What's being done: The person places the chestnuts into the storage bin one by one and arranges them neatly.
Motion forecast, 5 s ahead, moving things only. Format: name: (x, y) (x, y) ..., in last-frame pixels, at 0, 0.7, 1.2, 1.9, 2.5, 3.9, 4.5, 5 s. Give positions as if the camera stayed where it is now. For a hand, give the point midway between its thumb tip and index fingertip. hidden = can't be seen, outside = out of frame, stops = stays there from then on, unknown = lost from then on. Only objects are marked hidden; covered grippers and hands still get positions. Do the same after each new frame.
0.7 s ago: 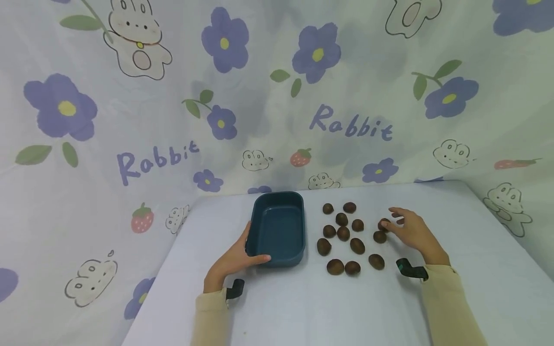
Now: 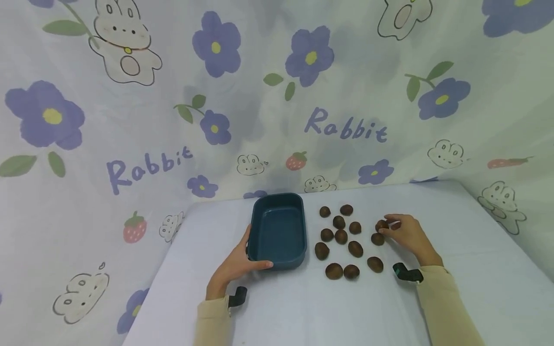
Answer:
brown chestnut: (382, 226) (381, 225) (369, 220) (338, 222) (299, 226) (267, 244) (268, 251) (268, 252)
right hand: (375, 226) (374, 226) (361, 222) (332, 223) (290, 228) (256, 248) (256, 255) (255, 257)

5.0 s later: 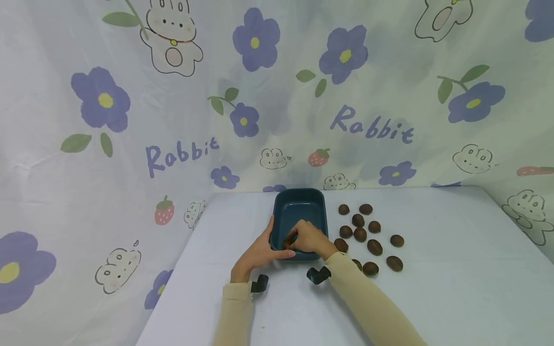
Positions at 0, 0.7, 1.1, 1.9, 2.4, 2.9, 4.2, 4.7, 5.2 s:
brown chestnut: (374, 227) (374, 227) (374, 227) (374, 227) (374, 226) (375, 226) (366, 216) (349, 215) (327, 214)
right hand: (276, 248) (282, 231) (324, 213) (371, 215) (369, 224) (366, 226) (358, 217) (343, 216) (319, 215)

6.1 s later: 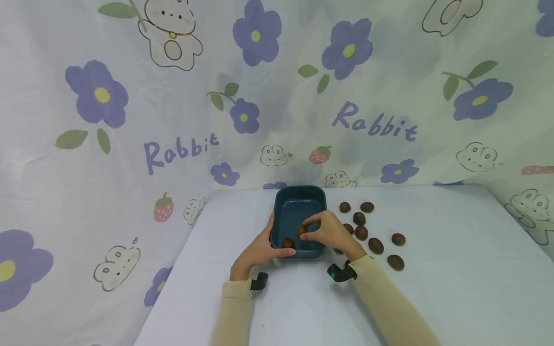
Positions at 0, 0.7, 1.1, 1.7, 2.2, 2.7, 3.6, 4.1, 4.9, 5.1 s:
brown chestnut: (302, 231) (299, 240) stops
right hand: (292, 234) (290, 244) (290, 245) (288, 246) (286, 246) (285, 246) (309, 219) (325, 224) (330, 241) (331, 244)

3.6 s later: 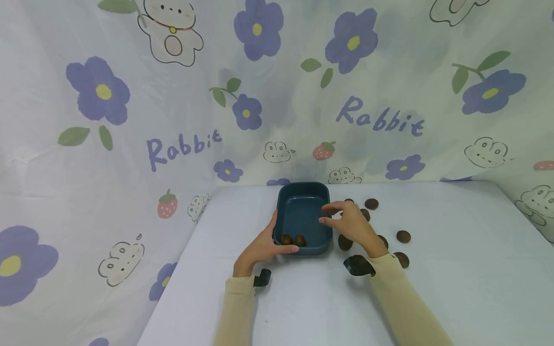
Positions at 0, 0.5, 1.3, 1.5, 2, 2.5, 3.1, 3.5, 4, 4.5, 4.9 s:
brown chestnut: (345, 242) (345, 242) (345, 242) (345, 240) (345, 241) (343, 234) (340, 223) (335, 220) (325, 223) (319, 227) (316, 230)
right hand: (312, 217) (328, 221) (333, 238) (335, 242) (336, 247) (334, 239) (332, 224) (326, 224) (317, 225) (310, 230) (307, 233)

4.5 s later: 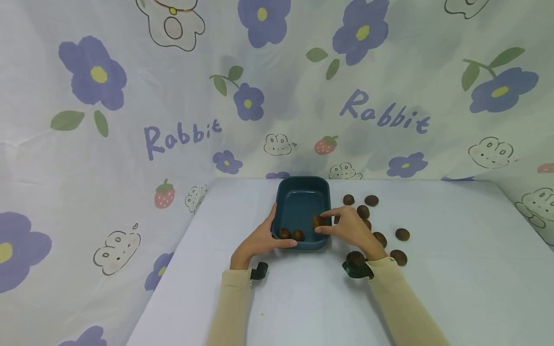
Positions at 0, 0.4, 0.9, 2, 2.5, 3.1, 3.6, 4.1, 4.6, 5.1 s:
brown chestnut: (319, 223) (316, 226) (314, 228) (312, 232) stops
right hand: (309, 225) (307, 228) (305, 231) (302, 236) (302, 232) (335, 204) (342, 212) (342, 218) stops

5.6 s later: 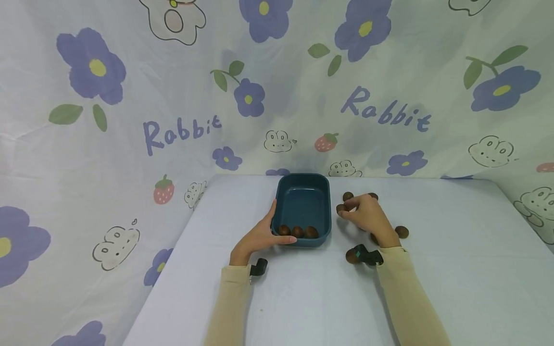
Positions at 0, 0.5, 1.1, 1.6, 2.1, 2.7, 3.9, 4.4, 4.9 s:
brown chestnut: (341, 210) (332, 205) (323, 211) (319, 219) (317, 225) (317, 228) (321, 230) stops
right hand: (334, 211) (324, 207) (314, 213) (310, 221) (308, 227) (308, 229) (350, 196) (362, 208) (357, 223)

